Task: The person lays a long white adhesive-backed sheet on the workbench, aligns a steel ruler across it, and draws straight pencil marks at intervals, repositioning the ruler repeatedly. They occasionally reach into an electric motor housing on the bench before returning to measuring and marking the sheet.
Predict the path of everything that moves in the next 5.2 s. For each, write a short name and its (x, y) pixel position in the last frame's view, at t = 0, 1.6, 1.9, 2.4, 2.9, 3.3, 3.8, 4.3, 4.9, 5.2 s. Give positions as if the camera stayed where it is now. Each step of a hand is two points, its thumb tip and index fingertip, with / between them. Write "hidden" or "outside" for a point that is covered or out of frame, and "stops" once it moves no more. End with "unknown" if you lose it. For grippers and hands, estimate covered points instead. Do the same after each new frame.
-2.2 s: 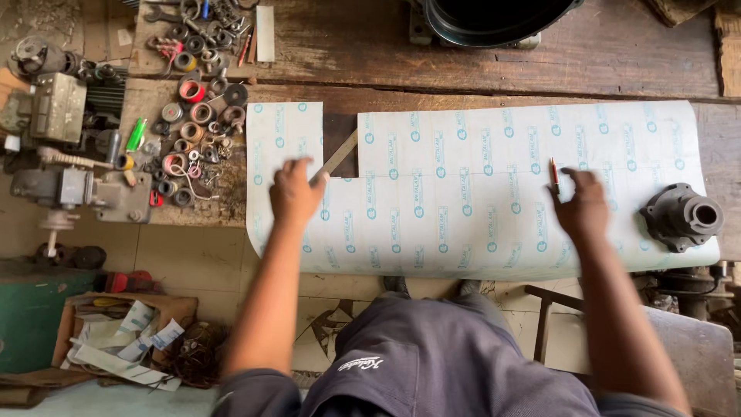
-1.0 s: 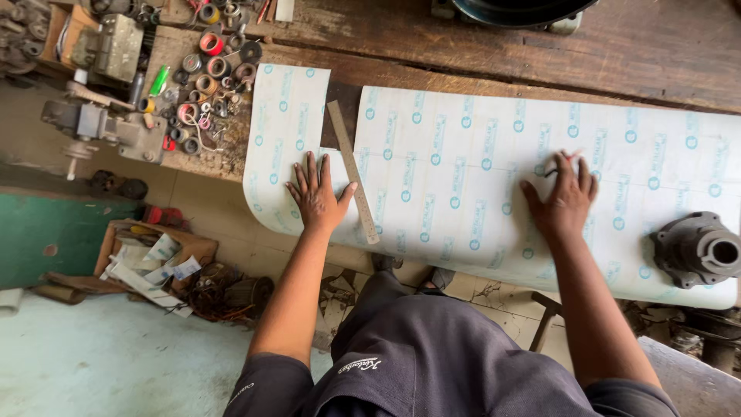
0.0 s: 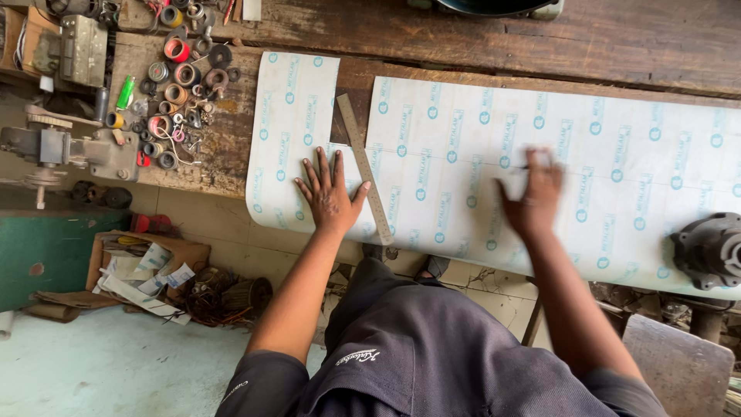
steel ruler: (365, 169) (365, 169) (365, 169) (394, 172) (380, 161) stops
red pencil: (535, 167) hidden (438, 143) (415, 181) (422, 181) (453, 153) hidden hidden hidden hidden
left hand: (370, 180)/(337, 146) (400, 198)/(445, 246) (373, 163)/(366, 125) (405, 178)/(401, 133) (384, 153)/(392, 122) (391, 165)/(388, 126) (389, 175)/(385, 137) (389, 176)/(384, 141) stops
right hand: (495, 180)/(527, 145) (489, 11)/(479, 20) (420, 157)/(430, 139) (404, 211)/(407, 183) (409, 205)/(415, 180) (450, 155)/(451, 150) outside outside outside outside

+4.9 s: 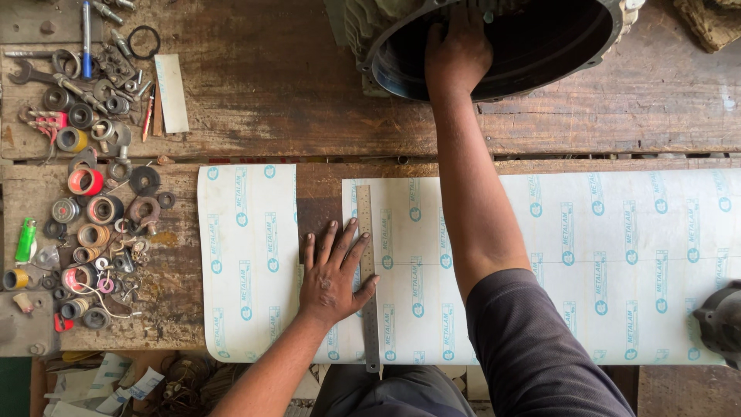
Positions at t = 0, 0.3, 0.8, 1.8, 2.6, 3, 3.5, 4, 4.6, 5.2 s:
left hand: (375, 276)/(363, 235) (375, 276)/(362, 235) (374, 272)/(362, 231) (374, 281)/(363, 238) (371, 284)/(360, 240) (371, 284)/(361, 242) (373, 281)/(362, 238) (376, 278)/(363, 237) (388, 240)/(371, 204) (387, 244)/(369, 209)
right hand: (440, 16)/outside (439, 13)/(456, 4) (442, 19)/(455, 15) (448, 25)/(462, 17) (441, 32)/(456, 16) (442, 30)/(462, 12) (452, 23)/(466, 15) (443, 10)/(470, 5) outside outside

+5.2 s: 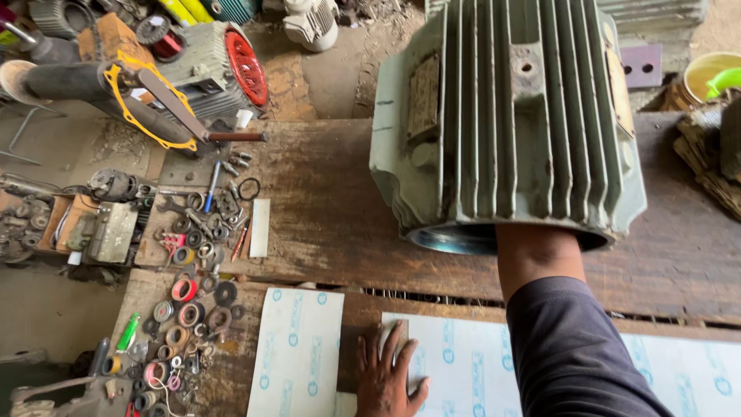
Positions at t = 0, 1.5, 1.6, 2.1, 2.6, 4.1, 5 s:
flat white paper strip: (261, 227) (261, 227) (261, 227) (261, 227) (264, 222) outside hidden
creased white paper strip: hidden (461, 303) (468, 349) (365, 358) (277, 229) outside hidden
left hand: (426, 378)/(411, 339) (440, 359)/(423, 327) (447, 379)/(432, 347) (359, 374)/(355, 358) (250, 391)/(253, 387) outside outside
right hand: (461, 96)/(482, 83) (445, 306)/(457, 304) (446, 345)/(457, 339) (362, 360)/(371, 362) (265, 226)/(279, 215) outside outside

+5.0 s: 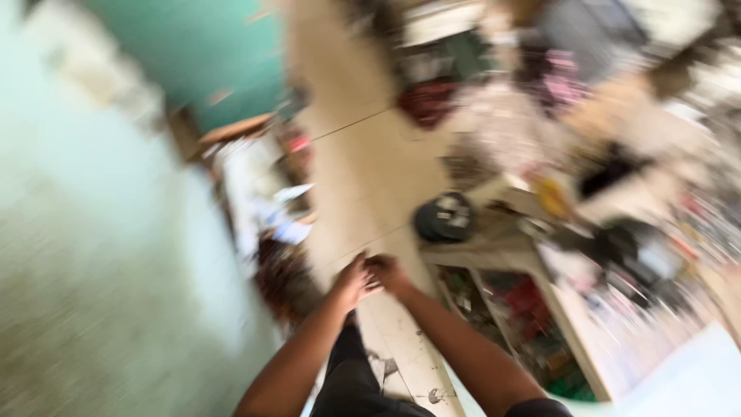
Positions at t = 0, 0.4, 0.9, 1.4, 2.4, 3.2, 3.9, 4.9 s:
long white sheet with blue logos: (683, 382) (683, 382) (683, 382) (683, 382) (683, 382) (683, 382) (683, 382) outside
left hand: (369, 242)/(385, 251) (511, 404)/outside outside outside outside outside outside outside/(650, 399)
right hand: (359, 257)/(350, 254) outside/(491, 413) outside outside outside outside outside outside

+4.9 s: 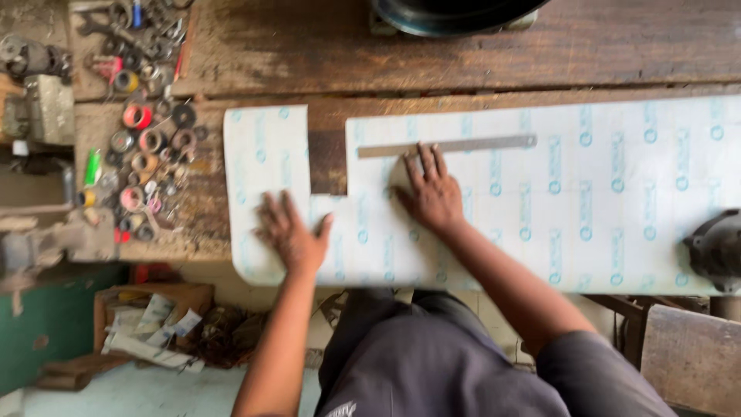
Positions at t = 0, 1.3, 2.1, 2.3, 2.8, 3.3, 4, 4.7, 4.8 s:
long white sheet with blue logos: (492, 197) (441, 204) stops
steel ruler: (447, 146) (434, 172) stops
red pencil: hidden hidden hidden hidden (418, 110) (427, 97) (439, 79) (458, 108) (461, 113)
left hand: (335, 213)/(286, 187) (343, 235)/(310, 191) (358, 214)/(329, 178) (377, 202)/(374, 169) (419, 122)/(413, 96) (426, 107)/(427, 104) (423, 65)/(419, 72) (458, 93)/(449, 98) (459, 96)/(450, 101)
right hand: (394, 191)/(408, 152) (501, 202)/(506, 188) (464, 202)/(475, 182) (445, 182)/(449, 172) (438, 130)/(429, 105) (433, 117)/(431, 93) (469, 6)/outside outside outside

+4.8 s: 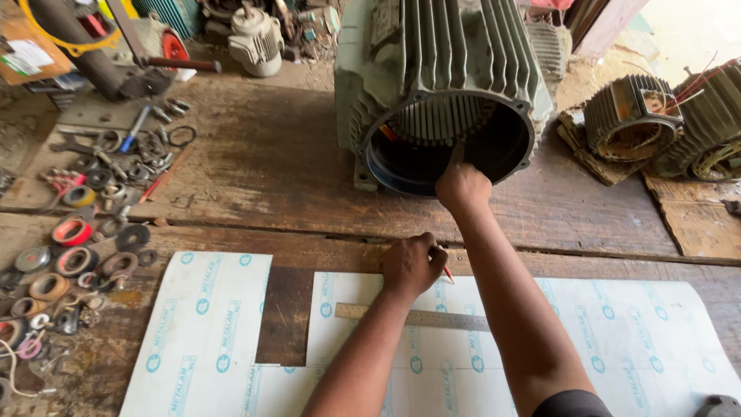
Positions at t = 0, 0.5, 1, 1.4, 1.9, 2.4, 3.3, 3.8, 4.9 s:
red pencil: (441, 264) (442, 267) (445, 271) (446, 271) (445, 272) stops
right hand: (451, 176)/(466, 139) (456, 170)/(473, 140) (459, 169)/(479, 135) (461, 168)/(484, 132) (463, 163)/(491, 125) (463, 157)/(494, 122) (467, 144)/(500, 109) (467, 137)/(499, 103) (465, 127)/(484, 95)

